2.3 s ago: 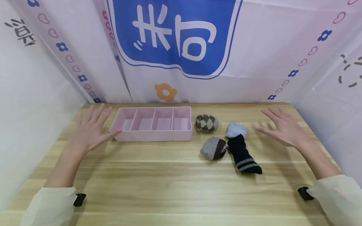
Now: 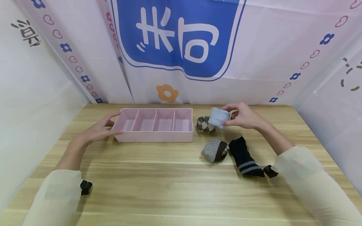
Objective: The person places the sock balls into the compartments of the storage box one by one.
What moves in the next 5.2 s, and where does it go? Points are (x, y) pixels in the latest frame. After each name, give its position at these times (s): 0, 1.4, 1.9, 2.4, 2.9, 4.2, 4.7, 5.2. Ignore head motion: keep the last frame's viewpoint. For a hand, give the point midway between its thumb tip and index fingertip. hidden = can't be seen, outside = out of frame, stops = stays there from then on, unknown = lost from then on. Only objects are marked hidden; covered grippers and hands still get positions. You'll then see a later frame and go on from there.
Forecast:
light blue sock ball: (218, 117) (162, 113) (145, 113) (133, 115) (125, 118) (127, 125) stops
right hand: (217, 119) (159, 113) (142, 113) (130, 113) (122, 116) (124, 121) (146, 117) (179, 114)

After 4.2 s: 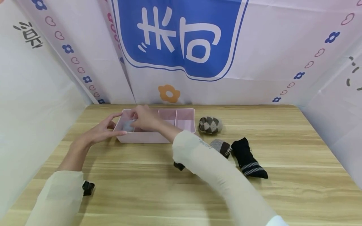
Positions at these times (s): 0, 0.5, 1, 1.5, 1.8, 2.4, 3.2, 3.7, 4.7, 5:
argyle sock ball: (210, 125) (210, 125) (210, 125) (210, 125) (209, 124) (209, 126) (207, 113) (194, 109) (154, 111) (145, 116)
right hand: (126, 121) (148, 118) (181, 115) (206, 120) (207, 122) (205, 125) (202, 114) (188, 111) (150, 112) (140, 117)

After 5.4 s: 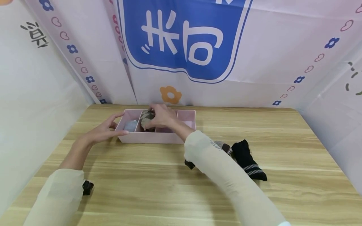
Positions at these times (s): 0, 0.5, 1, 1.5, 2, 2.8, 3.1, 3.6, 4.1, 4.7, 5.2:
black striped socks: (248, 161) (248, 161) (248, 161) (248, 161) (248, 161) (248, 161) (248, 163) (248, 164) (249, 159) (248, 141) (230, 130)
right hand: (141, 119) (142, 121) (158, 119) (186, 120) (215, 131) (241, 156) (241, 159) (242, 159) (244, 156) (243, 138) (226, 127)

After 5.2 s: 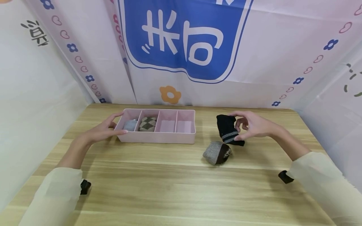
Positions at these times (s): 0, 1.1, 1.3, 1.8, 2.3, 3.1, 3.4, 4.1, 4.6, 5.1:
black striped socks: (229, 130) (187, 116) (181, 115) (168, 116) (166, 121) stops
right hand: (226, 127) (184, 114) (176, 114) (163, 113) (161, 120) (167, 119) (180, 120) (210, 133) (212, 150) (209, 151)

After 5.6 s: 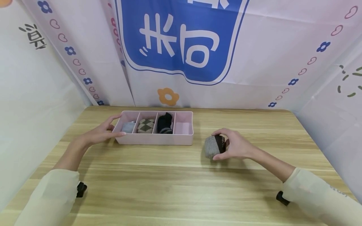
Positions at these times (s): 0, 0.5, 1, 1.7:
gray and brown sock ball: (215, 146) (210, 128) (193, 119) (182, 122)
right hand: (208, 147) (204, 128) (187, 120) (177, 123)

